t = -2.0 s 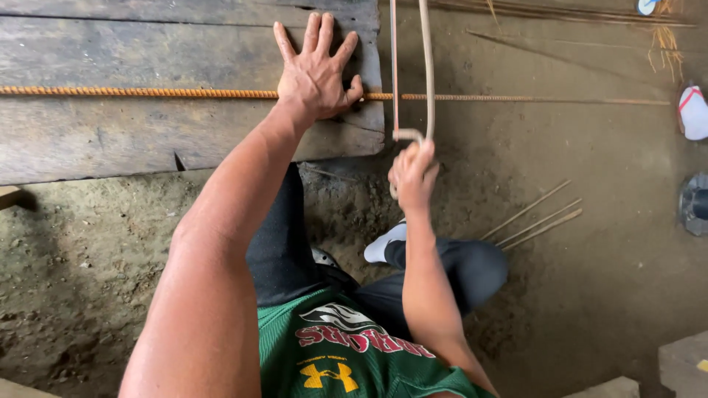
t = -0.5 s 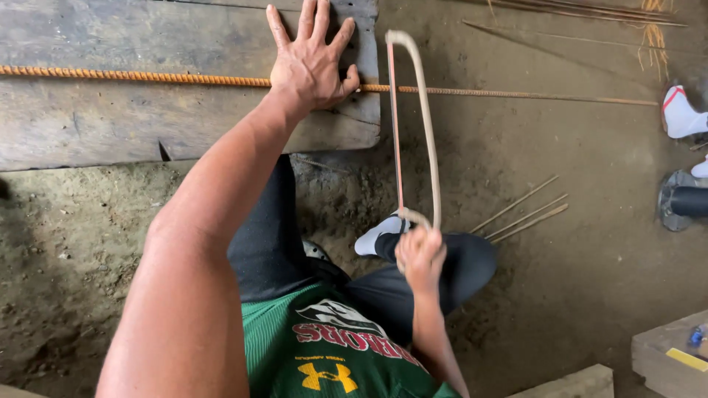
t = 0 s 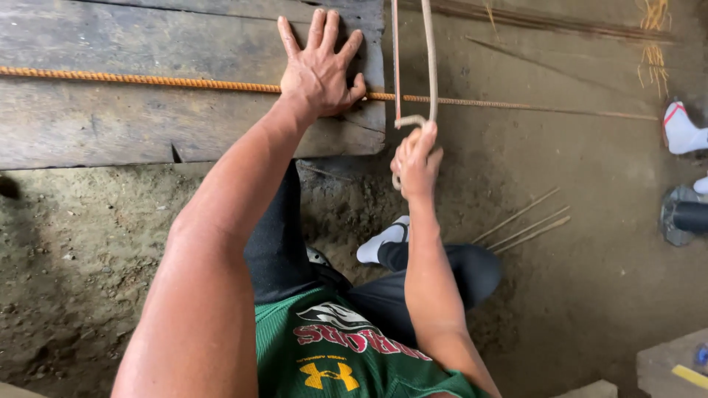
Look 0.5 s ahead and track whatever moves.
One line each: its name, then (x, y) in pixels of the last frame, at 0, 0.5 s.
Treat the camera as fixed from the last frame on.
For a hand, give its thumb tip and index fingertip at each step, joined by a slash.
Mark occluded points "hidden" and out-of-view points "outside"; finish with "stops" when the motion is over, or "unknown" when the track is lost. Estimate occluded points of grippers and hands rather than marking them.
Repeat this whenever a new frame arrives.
hacksaw with bent rebar frame: (429, 53) (438, 72)
right hand: (435, 148)/(416, 153) (435, 161)/(418, 178)

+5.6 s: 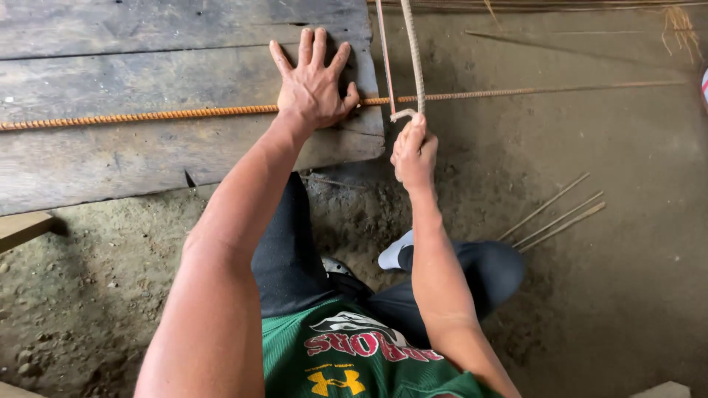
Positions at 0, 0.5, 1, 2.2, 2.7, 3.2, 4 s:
hacksaw with bent rebar frame: (413, 46) (425, 122) (433, 160) (420, 86) (418, 37) (425, 119) (404, 53)
left hand: (352, 85)/(344, 42) (353, 85)/(345, 41) (353, 84)/(344, 41) (349, 81)/(341, 38) (354, 80)/(346, 37) (355, 81)/(348, 37) (376, 83)/(360, 44)
right hand: (421, 130)/(415, 143) (421, 220)/(425, 214) (448, 262)/(439, 257) (422, 193)/(410, 185) (430, 137)/(420, 141) (441, 217)/(433, 211) (400, 140)/(387, 164)

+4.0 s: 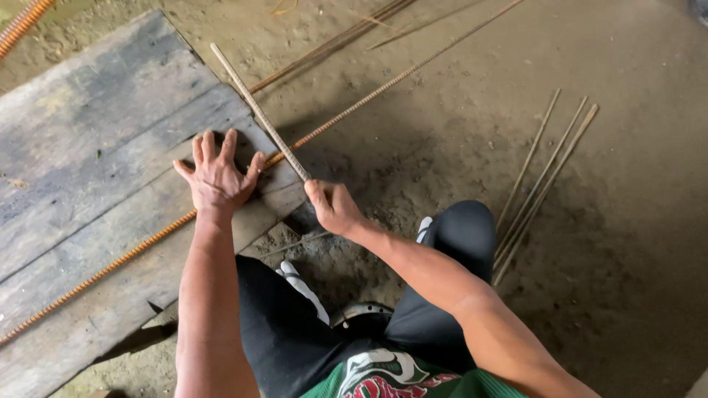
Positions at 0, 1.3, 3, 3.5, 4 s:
hacksaw with bent rebar frame: (263, 119) (335, 186) (295, 105) (329, 141) (345, 181)
left hand: (259, 154)/(233, 133) (257, 160)/(227, 137) (243, 161)/(217, 137) stops
right hand: (306, 185)/(314, 209) (386, 259)/(397, 279) (354, 177)/(355, 186) (392, 215)/(385, 239) (395, 261)/(398, 286)

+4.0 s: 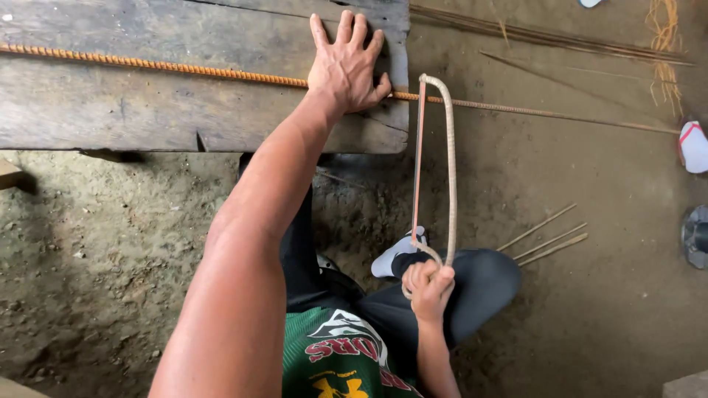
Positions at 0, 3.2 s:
hacksaw with bent rebar frame: (451, 166) (443, 90)
right hand: (446, 262)/(427, 281) (436, 195)/(436, 204)

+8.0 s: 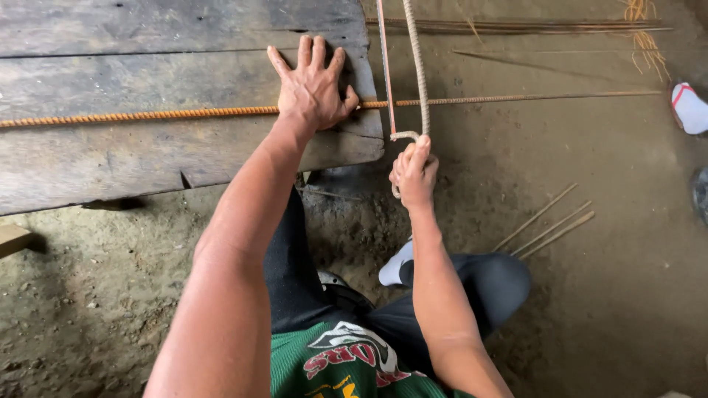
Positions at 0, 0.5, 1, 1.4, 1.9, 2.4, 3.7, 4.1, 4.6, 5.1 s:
hacksaw with bent rebar frame: (418, 61) (422, 94) (405, 45) (408, 43) (408, 46) (416, 49) (419, 171) stops
left hand: (350, 85)/(337, 46) (349, 84)/(335, 44) (350, 87)/(339, 46) (363, 87)/(345, 47) (359, 87)/(343, 49) (358, 87)/(343, 48) (354, 90)/(341, 54) (363, 93)/(340, 56) (367, 95)/(343, 55) (368, 95)/(343, 54)
right hand: (426, 152)/(417, 163) (429, 194)/(405, 188) (411, 136)/(395, 166) (404, 144)/(396, 160) (401, 141)/(390, 167) (412, 143)/(394, 160) (425, 260)/(423, 281) (424, 262)/(423, 282) (421, 261)/(420, 282) (427, 269)/(424, 269)

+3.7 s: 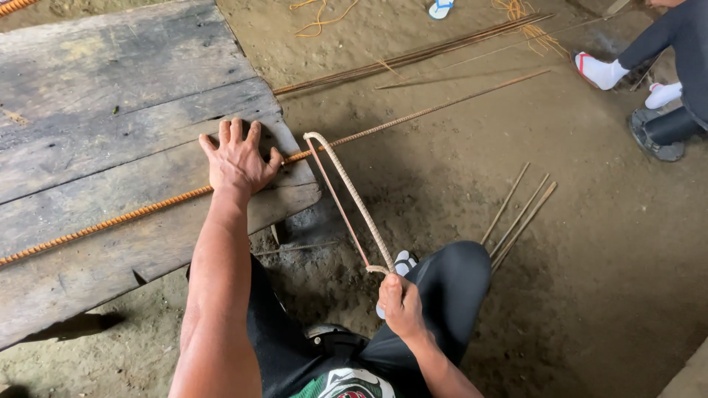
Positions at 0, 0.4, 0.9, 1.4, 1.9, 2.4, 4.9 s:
hacksaw with bent rebar frame: (355, 199) (355, 199) (353, 198) (356, 200) (358, 198) (312, 112) (372, 194)
right hand: (387, 277)/(395, 298) (387, 278)/(395, 298) (385, 278)/(392, 300) (393, 285)/(393, 286) (393, 279)/(398, 302) (343, 167)/(337, 195) (409, 273)/(411, 296)

